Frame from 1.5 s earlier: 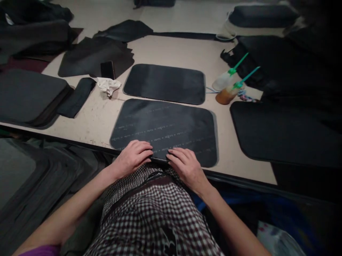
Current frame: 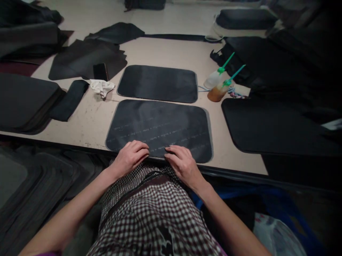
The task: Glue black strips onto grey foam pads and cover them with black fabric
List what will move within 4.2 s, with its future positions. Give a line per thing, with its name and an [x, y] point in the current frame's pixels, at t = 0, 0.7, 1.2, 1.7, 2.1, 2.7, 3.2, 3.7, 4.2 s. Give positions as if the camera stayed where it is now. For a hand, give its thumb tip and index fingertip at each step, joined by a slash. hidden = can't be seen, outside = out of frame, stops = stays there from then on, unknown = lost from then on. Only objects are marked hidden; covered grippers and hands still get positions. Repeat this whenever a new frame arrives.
left hand: [146, 157]/[148, 155] [144, 160]/[150, 155] [143, 158]/[149, 154] [140, 135]/[140, 123] [152, 122]/[151, 108] [134, 119]/[131, 106] [155, 139]/[155, 122] [123, 123]/[120, 113] [130, 107]/[128, 100]
right hand: [171, 160]/[165, 156] [174, 162]/[166, 157] [176, 160]/[170, 157] [182, 136]/[185, 122] [166, 119]/[173, 108] [192, 122]/[201, 112] [169, 145]/[177, 128] [206, 129]/[212, 117] [194, 114]/[198, 109]

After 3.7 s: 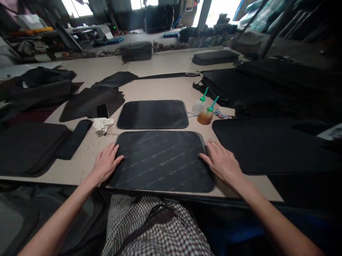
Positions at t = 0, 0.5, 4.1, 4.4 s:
foam pad covered with printed black fabric: [159, 160] [160, 161] [152, 116] [152, 116]
plain black rounded pad: [28, 146] [28, 146] [141, 187] [162, 177]
left hand: [121, 156]/[119, 146] [128, 139]/[126, 132] [72, 148]/[68, 142] [120, 160]/[118, 159]
right hand: [201, 154]/[205, 141] [188, 139]/[191, 133] [200, 160]/[188, 152] [206, 163]/[210, 149]

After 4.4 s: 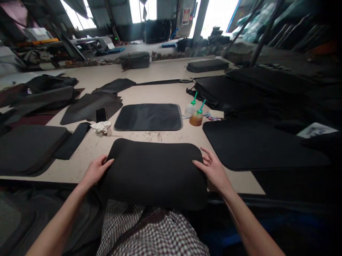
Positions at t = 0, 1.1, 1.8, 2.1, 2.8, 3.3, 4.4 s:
plain black rounded pad: [154, 172] [145, 161] stops
amber glue squeeze bottle: [196, 119] [199, 117] [175, 132] [152, 142] [109, 164] [117, 144] [199, 141]
left hand: [116, 158]/[114, 158] [154, 166]/[156, 151] [151, 163]/[153, 150] [149, 168]/[149, 151] [144, 169]/[146, 159] [146, 171]/[145, 157] [148, 170]/[149, 157]
right hand: [195, 159]/[200, 147] [194, 117]/[204, 113] [178, 131]/[177, 127] [151, 137]/[154, 136] [107, 170]/[107, 156] [120, 148]/[115, 138] [198, 146]/[202, 134]

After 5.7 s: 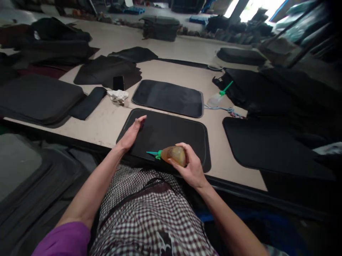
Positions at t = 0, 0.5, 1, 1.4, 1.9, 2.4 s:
amber glue squeeze bottle: [174, 156] [138, 136] [153, 140] [257, 154] [242, 135] [254, 174]
left hand: [136, 119]/[146, 116] [71, 126]/[93, 123] [98, 122]/[105, 119] [162, 138]/[165, 132] [172, 141]/[171, 137] [172, 142]/[171, 137]
right hand: [170, 160]/[176, 148] [133, 139]/[140, 128] [154, 138]/[156, 135] [256, 152]/[264, 148] [237, 134]/[246, 127] [250, 172]/[253, 161]

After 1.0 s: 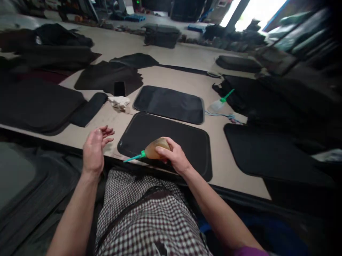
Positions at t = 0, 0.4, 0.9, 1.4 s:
amber glue squeeze bottle: [157, 149] [262, 165] [245, 144] [259, 186]
left hand: [100, 131]/[107, 127] [165, 147]/[167, 139] [174, 149]/[173, 144] [174, 150]/[173, 144]
right hand: [158, 148]/[159, 144] [261, 163]/[267, 158] [241, 143]/[249, 136] [256, 183]/[258, 171]

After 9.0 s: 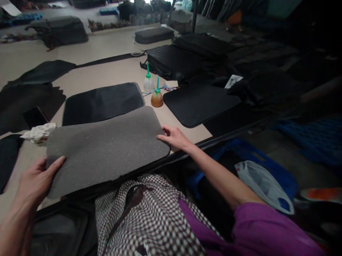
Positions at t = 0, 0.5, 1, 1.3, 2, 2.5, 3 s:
grey foam pad: [107, 151] [110, 150] [117, 146] [125, 147] [120, 150] stops
right hand: [158, 137]/[160, 135] [159, 138]/[164, 138] [159, 139]/[161, 136] [158, 141]/[160, 126] [158, 145]/[152, 143] [158, 145]/[154, 142] [158, 144]/[154, 142]

